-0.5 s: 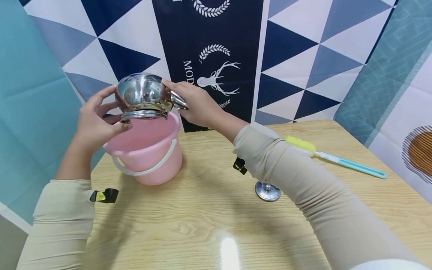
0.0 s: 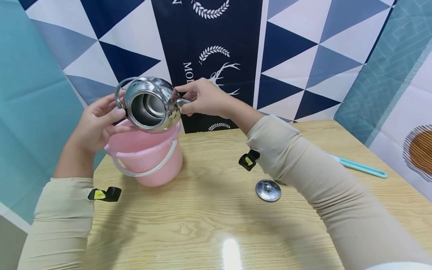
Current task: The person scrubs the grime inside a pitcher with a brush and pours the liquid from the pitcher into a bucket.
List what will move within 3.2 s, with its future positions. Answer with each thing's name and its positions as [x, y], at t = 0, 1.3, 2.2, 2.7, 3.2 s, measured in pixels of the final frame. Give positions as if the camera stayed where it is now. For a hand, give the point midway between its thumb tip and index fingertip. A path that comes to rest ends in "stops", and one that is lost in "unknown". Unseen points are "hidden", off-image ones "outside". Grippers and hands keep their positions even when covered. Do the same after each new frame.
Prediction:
stainless steel teapot pitcher: [151, 104] [224, 129] [233, 155] [232, 159] hidden
left hand: [133, 102] [210, 116] [223, 144] [223, 148] unknown
right hand: [184, 102] [258, 117] [259, 146] [257, 152] unknown

